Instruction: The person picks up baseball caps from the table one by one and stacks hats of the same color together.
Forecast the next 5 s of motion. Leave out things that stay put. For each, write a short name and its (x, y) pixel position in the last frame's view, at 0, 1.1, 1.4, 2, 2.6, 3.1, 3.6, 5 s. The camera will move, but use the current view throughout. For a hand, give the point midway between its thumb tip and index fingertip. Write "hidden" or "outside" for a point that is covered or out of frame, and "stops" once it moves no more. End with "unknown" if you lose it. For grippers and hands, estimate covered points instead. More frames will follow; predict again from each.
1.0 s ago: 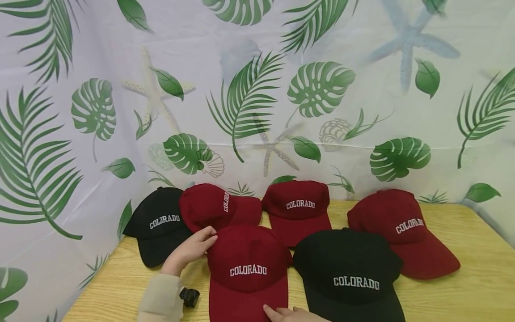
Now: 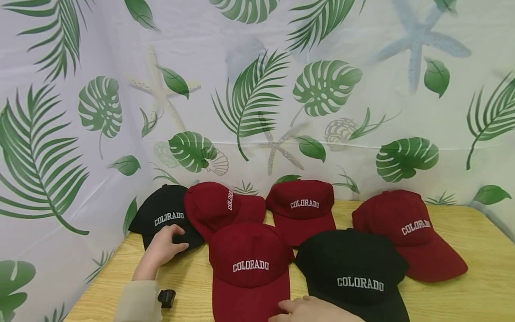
black Colorado baseball cap: (163, 217) (165, 216) (166, 220) (153, 218) (161, 201) (234, 195) (307, 220) (371, 243)
left hand: (200, 232) (198, 227) (186, 221) (155, 220) (151, 217) (201, 214) (272, 228) (324, 246)
right hand: outside (290, 316) (290, 316) (290, 313) (294, 306) (311, 259) (352, 243) (428, 246)

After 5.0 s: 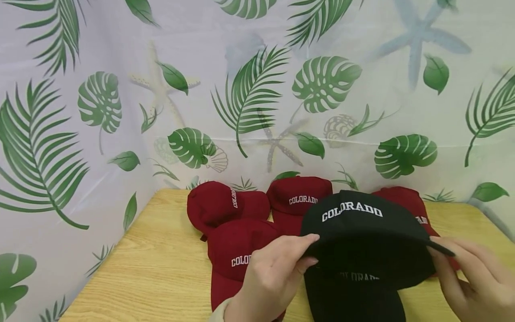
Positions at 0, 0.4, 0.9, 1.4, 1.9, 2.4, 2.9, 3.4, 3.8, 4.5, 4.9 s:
black Colorado baseball cap: (366, 235) (359, 234) (351, 255) (350, 265) (350, 268) (345, 263) (346, 265) (350, 271) stops
left hand: (321, 240) (320, 234) (334, 278) (345, 308) (337, 289) (330, 277) (329, 278) (315, 250) (318, 227) (316, 220) (318, 227)
right hand: (424, 240) (406, 240) (394, 271) (396, 288) (388, 276) (377, 265) (384, 272) (395, 245) (383, 236) (381, 234) (383, 239)

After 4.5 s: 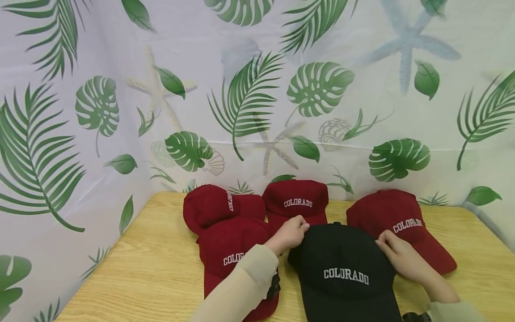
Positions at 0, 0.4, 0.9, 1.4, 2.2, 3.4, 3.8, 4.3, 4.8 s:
red Colorado baseball cap: (400, 225) (400, 225) (400, 225) (400, 225) (400, 225) (400, 225) (403, 220) (406, 215) (408, 210)
left hand: (311, 223) (313, 230) (329, 263) (329, 268) (296, 299) (264, 307) (262, 308) (262, 308) (269, 290)
right hand: (375, 236) (377, 242) (364, 254) (358, 263) (359, 263) (433, 251) unknown

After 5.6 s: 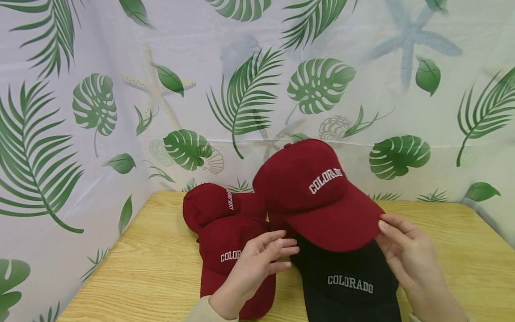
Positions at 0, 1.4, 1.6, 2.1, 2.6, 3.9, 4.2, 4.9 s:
black Colorado baseball cap: (348, 280) (348, 280) (348, 280) (348, 280) (348, 280) (348, 280) (345, 266) (399, 263)
red Colorado baseball cap: (317, 194) (240, 215) (239, 213) (235, 220) (234, 240) (237, 264) stops
left hand: (291, 230) (205, 218) (203, 218) (209, 230) (214, 249) (218, 265) stops
right hand: (378, 215) (302, 237) (300, 238) (285, 238) (273, 257) (281, 283) (298, 284) (342, 274)

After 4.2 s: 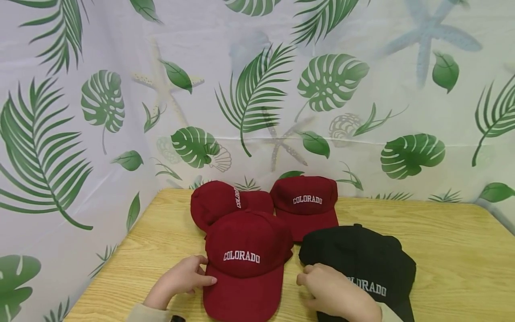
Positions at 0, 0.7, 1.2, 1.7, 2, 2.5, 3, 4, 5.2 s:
black Colorado baseball cap: (362, 270) (416, 267) stops
red Colorado baseball cap: (245, 263) (245, 264) (247, 263) (247, 263) (248, 265) (251, 267) (251, 266) (256, 269) (256, 271)
left hand: (226, 263) (226, 263) (226, 259) (226, 258) (230, 261) (228, 263) (225, 232) (229, 240) (251, 239)
right hand: (308, 285) (353, 275) (308, 260) (284, 265) (285, 270) (290, 267) (296, 231) (298, 237) (316, 234)

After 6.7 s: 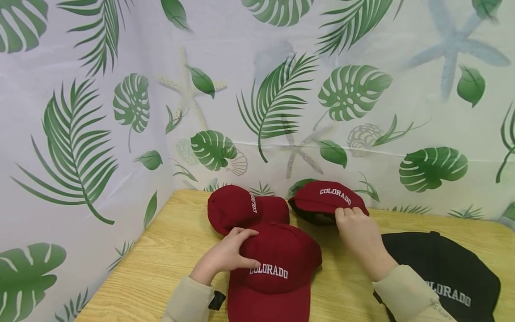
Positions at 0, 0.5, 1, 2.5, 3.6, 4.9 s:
red Colorado baseball cap: (271, 273) (279, 269) (283, 268) (285, 278) (285, 278) hidden
red Colorado baseball cap: (327, 202) (330, 191) (313, 191) (285, 209) (281, 254) (283, 267)
left hand: (268, 241) (274, 237) (275, 228) (249, 213) (254, 250) (262, 265)
right hand: (344, 213) (360, 206) (353, 215) (334, 231) (315, 267) (320, 277)

